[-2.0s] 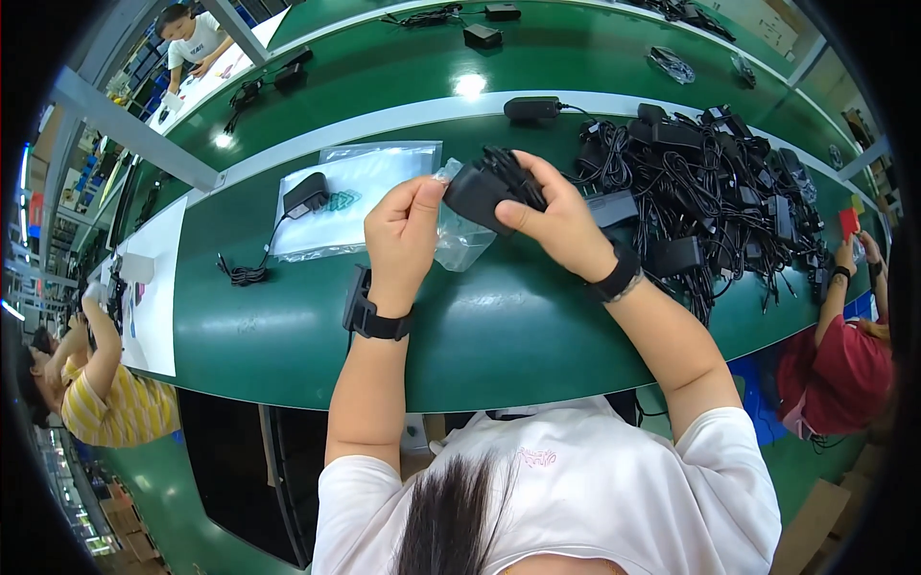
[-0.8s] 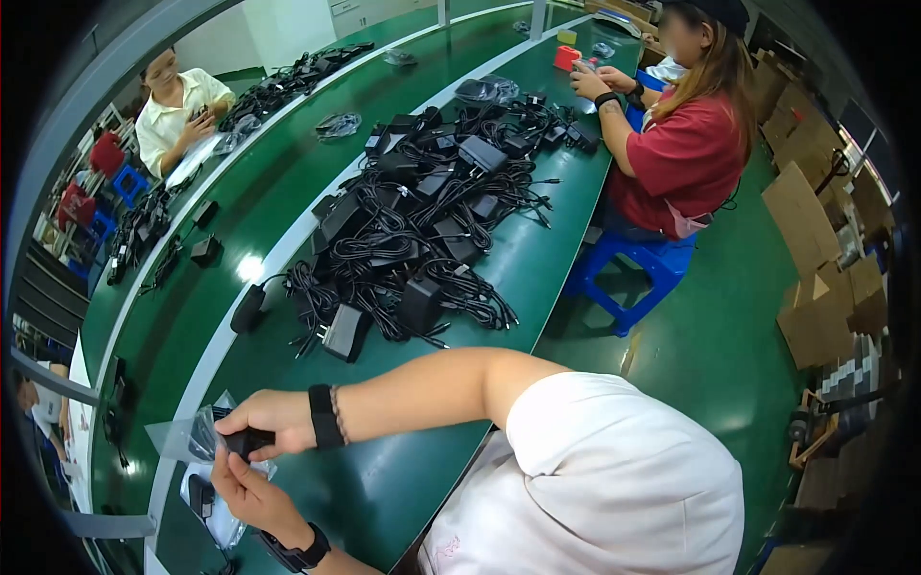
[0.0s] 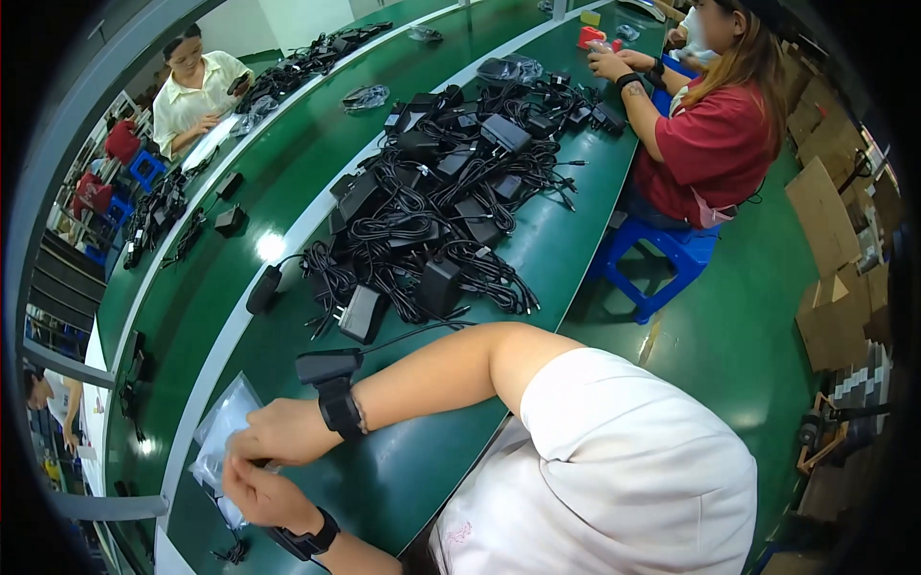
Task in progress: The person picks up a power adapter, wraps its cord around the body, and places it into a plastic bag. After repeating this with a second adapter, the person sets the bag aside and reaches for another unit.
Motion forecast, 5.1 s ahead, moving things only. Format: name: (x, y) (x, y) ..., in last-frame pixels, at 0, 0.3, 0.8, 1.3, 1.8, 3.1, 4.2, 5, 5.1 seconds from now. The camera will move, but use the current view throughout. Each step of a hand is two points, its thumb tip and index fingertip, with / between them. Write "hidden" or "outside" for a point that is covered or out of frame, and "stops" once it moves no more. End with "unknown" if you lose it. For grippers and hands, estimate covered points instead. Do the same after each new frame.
black power adapter with cord: (227, 416) (215, 413) (229, 431) (250, 450) (238, 426) (229, 462) (266, 422) (259, 425) (234, 380)
clear plastic bag: (223, 431) (191, 418) (218, 432) (253, 447) (246, 414) (207, 407) (251, 405) (249, 419) (224, 375)
left hand: (237, 458)/(232, 452) (253, 439)/(247, 431) (281, 433)/(269, 428) (209, 463)/(199, 443) (232, 438)/(226, 418) (223, 454)/(214, 449) (227, 445)/(239, 442) (211, 458)/(215, 441) (204, 475)/(203, 465)
right hand: (268, 461)/(244, 448) (226, 423)/(207, 405) (240, 447)/(211, 402) (244, 458)/(225, 434) (245, 430)/(216, 409) (244, 418)/(214, 383) (236, 391)/(241, 415) (218, 410)/(216, 419) (200, 367)/(197, 371)

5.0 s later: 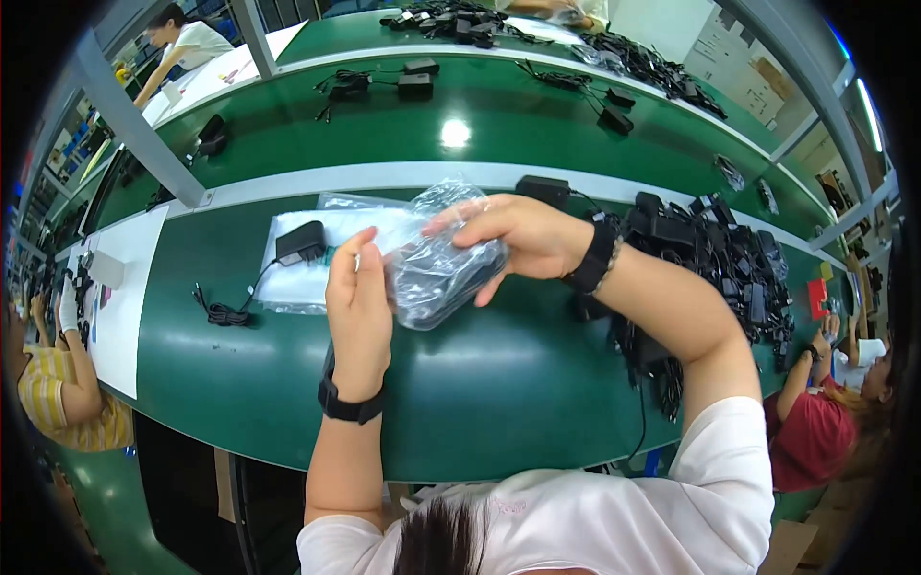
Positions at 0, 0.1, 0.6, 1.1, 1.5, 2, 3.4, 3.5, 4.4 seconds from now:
black power adapter with cord: (443, 273) (450, 213) hidden hidden hidden (655, 154) stops
clear plastic bag: (440, 259) (446, 199) hidden hidden hidden (655, 152) stops
black power adapter with cord: (414, 86) (414, 86) (414, 86) (379, 115) (461, 163) (281, 306) (382, 311) (387, 307) (389, 303)
left hand: (369, 246)/(382, 235) (337, 248)/(334, 234) (364, 281)/(356, 265) (368, 277)/(358, 263) (457, 322)/(378, 236) (261, 261)/(281, 231) (410, 268)/(380, 250) (424, 273)/(385, 252) (423, 264)/(377, 252)
right hand: (458, 230)/(426, 227) (464, 174)/(439, 168) (470, 105)/(480, 78) (443, 121)/(450, 101) (486, 171)/(463, 118) (398, 353)/(374, 302) (434, 298)/(415, 253) (437, 304)/(421, 262) (430, 295)/(432, 247)

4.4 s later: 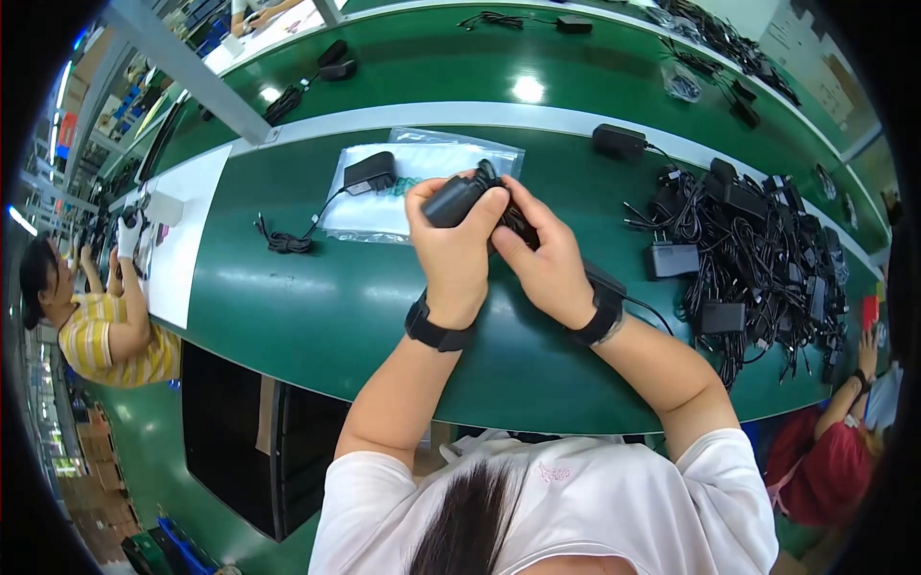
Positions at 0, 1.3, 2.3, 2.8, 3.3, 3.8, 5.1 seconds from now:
black power adapter with cord: (463, 204) (543, 156) (543, 154) (562, 150) (497, 259) (491, 180) (469, 183)
clear plastic bag: (439, 187) (461, 192) (461, 205) (500, 223) (439, 237) (478, 176) (501, 193)
left hand: (495, 194)/(447, 181) (464, 195)/(441, 192) (461, 184)/(425, 204) (501, 217)/(463, 225) (488, 202)/(477, 204) (542, 225)/(533, 218) (485, 191)/(494, 179)
right hand: (499, 226)/(504, 180) (545, 168)/(562, 139) (561, 159)/(549, 149) (577, 157)/(573, 135) (531, 276)/(508, 236) (521, 201)/(514, 158) (497, 198)/(500, 165)

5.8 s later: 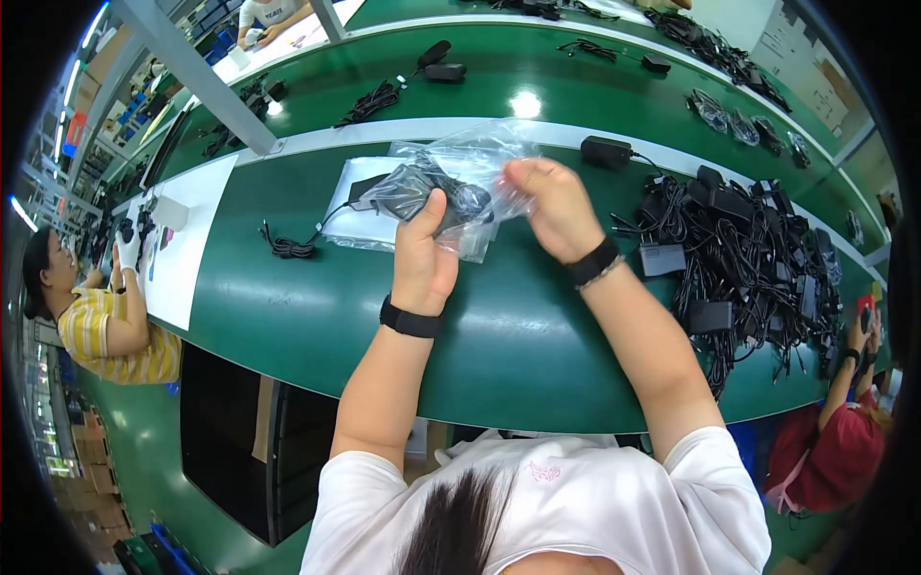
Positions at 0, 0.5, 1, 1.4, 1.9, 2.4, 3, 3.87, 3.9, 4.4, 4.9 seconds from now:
black power adapter with cord: (424, 197) (440, 204) (485, 220) (497, 226) (491, 233) (494, 231) (555, 120) (639, 88) stops
clear plastic bag: (453, 184) (470, 172) (499, 183) (499, 189) (496, 199) (495, 214) (551, 114) (639, 88) stops
black power adapter with cord: (433, 53) (433, 53) (433, 53) (433, 53) (433, 53) (433, 53) (433, 53) (433, 53) (433, 53) (467, 62) (539, 30)
black power adapter with cord: (445, 72) (445, 72) (445, 72) (445, 72) (445, 72) (445, 72) (445, 72) hidden hidden hidden (556, 71)
left hand: (437, 189)/(444, 177) (442, 197)/(443, 179) (471, 199)/(477, 199) (465, 198)/(477, 207) (449, 195)/(471, 207) (456, 201)/(460, 204) (438, 198)/(429, 196) (436, 203)/(427, 210) (432, 205)/(423, 212) (443, 201)/(434, 213) (453, 205)/(445, 213)
right hand: (511, 166)/(503, 163) (500, 177)/(467, 175) (493, 212)/(488, 205) (516, 180)/(492, 192) (510, 185)/(488, 195) (503, 202)/(491, 189) (544, 100)/(528, 91) (461, 85)/(484, 86) (462, 91)/(486, 95) (524, 93)/(521, 86) (603, 59)/(606, 54)

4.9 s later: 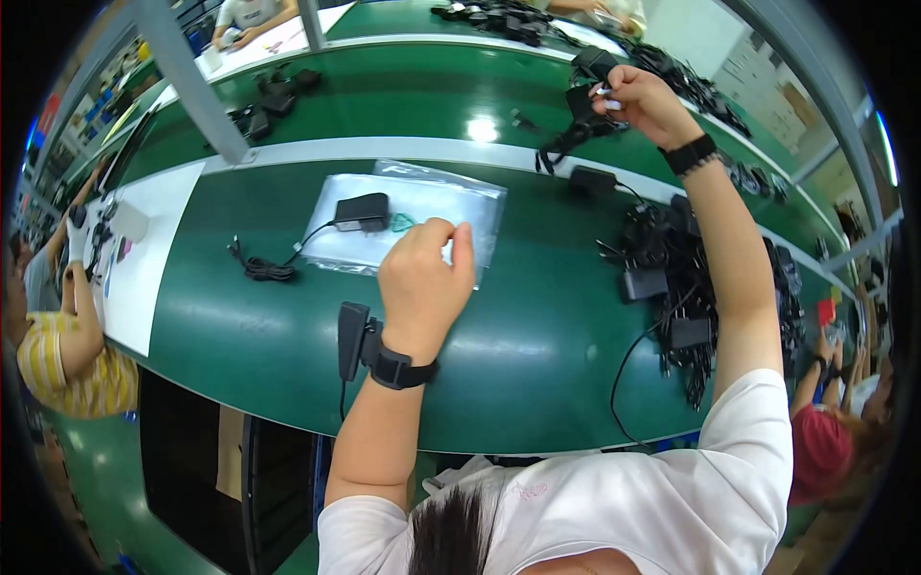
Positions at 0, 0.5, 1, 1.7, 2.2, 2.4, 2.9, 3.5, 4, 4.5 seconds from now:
black power adapter with cord: (594, 65) (684, 234) (622, 265) (585, 271) (588, 261) (594, 260) (581, 263) (526, 243) (545, 257) (625, 291)
black power adapter with cord: (583, 103) (617, 273) stops
left hand: (467, 230)/(457, 239) (490, 252)/(477, 259) (503, 224)/(560, 240) (485, 233)/(491, 215) (518, 241)/(525, 226) (513, 241)/(522, 226) (523, 248)/(518, 233) (490, 241)/(462, 205) (503, 250)/(489, 228) (515, 251)/(490, 223)
right hand: (614, 93)/(618, 89) (697, 199)/(695, 194) (613, 295)/(592, 268) (571, 230)/(556, 179) (542, 245)/(531, 190) (533, 248)/(527, 193) (532, 253)/(523, 207) (548, 255)/(537, 195) (531, 245)/(499, 237) (510, 274)/(515, 223)

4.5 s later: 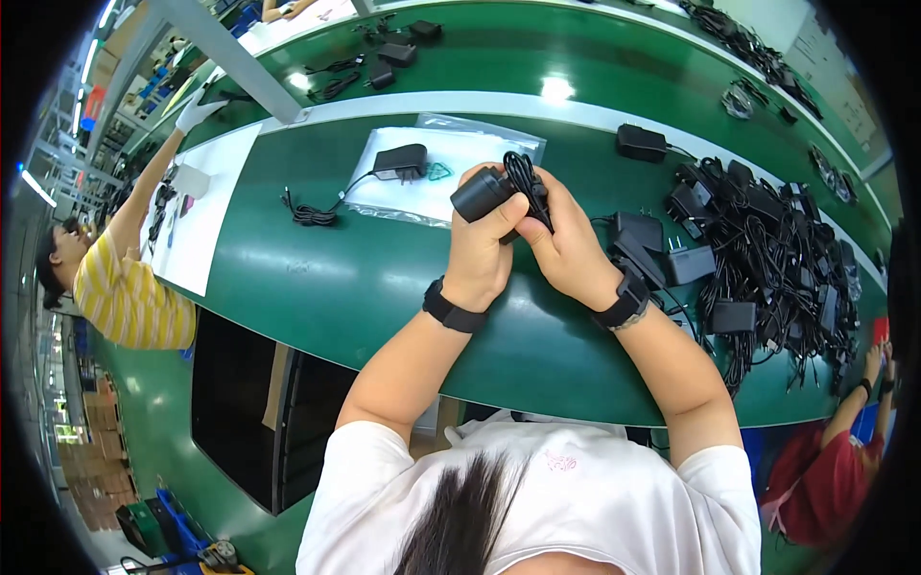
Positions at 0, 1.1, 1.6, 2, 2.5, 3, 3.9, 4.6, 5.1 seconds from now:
black power adapter with cord: (489, 197) (701, 101) (628, 111) (617, 125) (559, 142) (548, 223) (495, 167) (461, 202) (469, 172)
clear plastic bag: (453, 165) (472, 180) (476, 180) (520, 177) (543, 195) (528, 180) (477, 139) (467, 197) (495, 183)
left hand: (521, 196)/(502, 170) (482, 185)/(470, 187) (472, 160)/(448, 178) (538, 204)/(492, 217) (559, 223)/(522, 230) (528, 184)/(522, 192) (557, 224)/(546, 216) (415, 160)/(398, 127) (491, 170)/(501, 161)
right hand: (519, 220)/(529, 169) (739, 123)/(714, 91) (659, 127)/(628, 120) (634, 132)/(620, 131) (586, 147)/(574, 147) (563, 248)/(569, 201) (519, 189)/(538, 131) (484, 195)/(481, 152) (501, 177)/(499, 139)

